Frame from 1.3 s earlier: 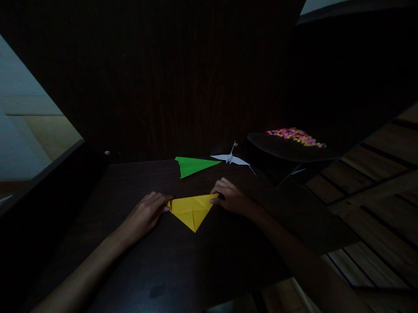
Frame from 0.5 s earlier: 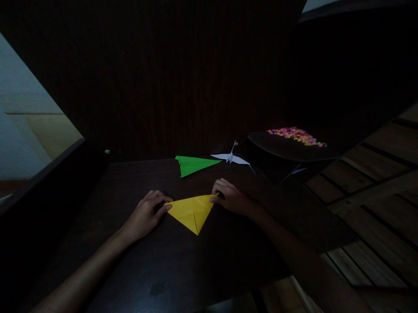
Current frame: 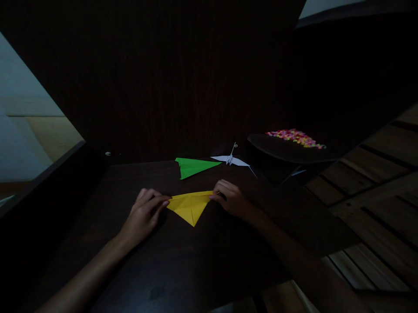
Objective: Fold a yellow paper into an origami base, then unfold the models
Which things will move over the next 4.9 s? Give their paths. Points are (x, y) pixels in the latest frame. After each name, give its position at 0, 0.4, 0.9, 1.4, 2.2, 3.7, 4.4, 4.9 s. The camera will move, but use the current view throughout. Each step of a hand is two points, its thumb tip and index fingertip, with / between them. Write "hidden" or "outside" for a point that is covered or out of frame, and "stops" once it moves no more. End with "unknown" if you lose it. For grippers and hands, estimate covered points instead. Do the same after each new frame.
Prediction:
yellow origami paper: (191, 205) (189, 198) (185, 193) (186, 195) (185, 196) (189, 203) (195, 206) (191, 203)
left hand: (166, 203)/(172, 199) (153, 203)/(164, 198) (153, 206)/(167, 198) (155, 206)/(169, 199) (166, 202)/(169, 196) (173, 210)/(172, 193) (189, 231)/(193, 212) (178, 212)/(179, 202)
right hand: (210, 196)/(215, 198) (211, 196)/(214, 197) (212, 198)/(214, 200) (209, 203)/(211, 204) (210, 207)/(202, 206) (203, 219)/(194, 217) (200, 221)/(193, 221) (199, 217)/(195, 213)

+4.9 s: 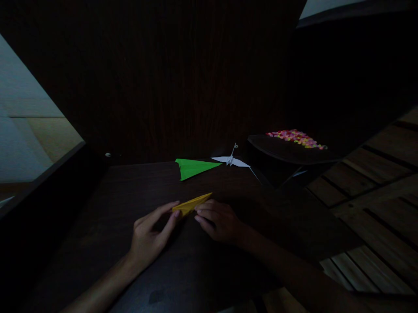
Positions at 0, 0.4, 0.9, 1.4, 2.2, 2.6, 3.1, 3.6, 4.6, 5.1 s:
yellow origami paper: (191, 205) (184, 203) (186, 206) (189, 205) (187, 215) (192, 227) (196, 237) (196, 240) (196, 248) (192, 246)
left hand: (177, 215)/(179, 204) (172, 201)/(167, 197) (172, 201)/(169, 201) (173, 202)/(172, 203) (182, 213)/(181, 209) (187, 221)/(187, 221) (191, 226)/(192, 230) (191, 229)/(191, 234) (191, 227)/(196, 232) (188, 223)/(194, 224)
right hand: (199, 220)/(195, 216) (203, 203)/(211, 184) (197, 208)/(198, 205) (201, 202)/(203, 203) (199, 213)/(198, 209) (199, 209)/(201, 214) (201, 207)/(209, 219) (202, 208)/(213, 219) (195, 222)/(195, 225) (198, 211)/(207, 222)

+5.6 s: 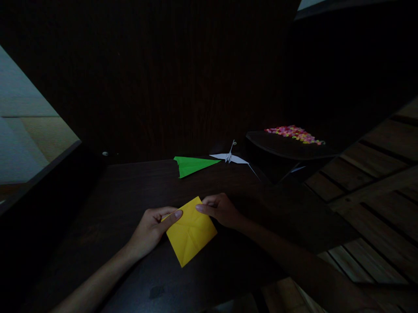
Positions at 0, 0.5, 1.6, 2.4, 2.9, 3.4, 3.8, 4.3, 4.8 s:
yellow origami paper: (189, 231) (190, 227) (192, 223) (187, 215) (185, 212) (189, 216) (190, 223) (187, 221) (185, 214)
left hand: (184, 213)/(189, 215) (184, 214)/(188, 215) (187, 219)/(189, 216) (181, 212)/(183, 209) (180, 210)/(181, 207) (184, 216)/(186, 212) (189, 222)/(192, 218) (188, 223)/(191, 221) (184, 217)/(188, 211)
right hand: (196, 208)/(202, 216) (198, 207)/(199, 212) (199, 203)/(200, 209) (200, 201)/(201, 205) (201, 198)/(202, 203) (198, 210)/(199, 205) (196, 215)/(197, 210) (202, 201)/(199, 201) (199, 204)/(199, 209)

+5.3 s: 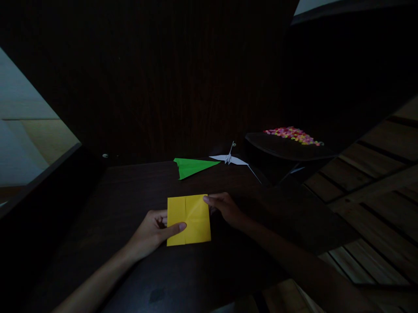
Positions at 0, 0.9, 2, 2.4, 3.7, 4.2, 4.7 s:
yellow origami paper: (188, 220) (185, 211) (182, 203) (182, 205) (181, 211) (182, 211) (179, 205)
left hand: (188, 226)/(191, 220) (184, 217)/(186, 210) (185, 219)/(186, 211) (187, 222)/(187, 216) (188, 223)/(188, 211) (188, 222)/(188, 214) (185, 216)/(185, 213)
right hand: (203, 197)/(205, 211) (196, 208)/(201, 216) (197, 209)/(202, 215) (199, 203)/(205, 217) (197, 211)/(204, 218) (197, 210)/(204, 214) (197, 207)/(203, 220)

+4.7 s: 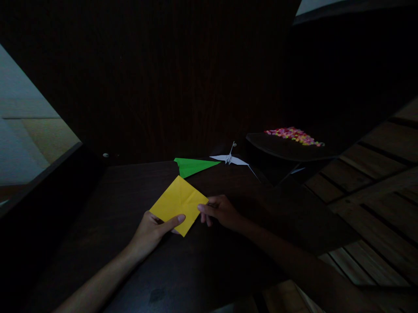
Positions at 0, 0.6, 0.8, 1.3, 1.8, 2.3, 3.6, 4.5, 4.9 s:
yellow origami paper: (180, 205) (182, 206) (182, 207) (186, 204) (186, 201) (189, 197) (185, 217) (188, 224) (188, 225)
left hand: (186, 216)/(185, 213) (187, 220)/(186, 216) (188, 221)/(188, 216) (181, 209)/(185, 217) (180, 209)/(185, 213) (178, 205)/(185, 211) (188, 224)/(189, 217) (186, 218)/(190, 218) (186, 219)/(189, 218)
right hand: (198, 207)/(204, 220) (199, 202)/(206, 216) (200, 201)/(206, 218) (203, 196)/(208, 214) (195, 219)/(194, 204) (199, 207)/(200, 200) (199, 205)/(210, 216) (200, 201)/(208, 212) (200, 201)/(210, 212)

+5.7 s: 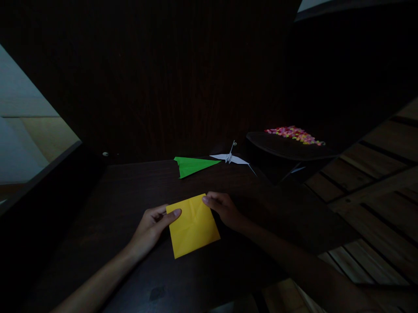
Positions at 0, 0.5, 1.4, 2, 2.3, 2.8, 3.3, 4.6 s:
yellow origami paper: (192, 226) (193, 228) (193, 225) (186, 216) (185, 213) stops
left hand: (182, 211)/(185, 212) (180, 212)/(179, 221) (184, 215)/(185, 214) (178, 207)/(178, 203) (176, 205)/(175, 204) (176, 204)/(176, 202) (178, 206)/(177, 212) (175, 205)/(173, 193)
right hand: (203, 197)/(213, 208) (203, 196)/(211, 207) (203, 196)/(209, 206) (201, 205)/(201, 204) (202, 204)/(200, 203) (200, 203)/(199, 202) (203, 197)/(199, 196) (200, 204)/(202, 191)

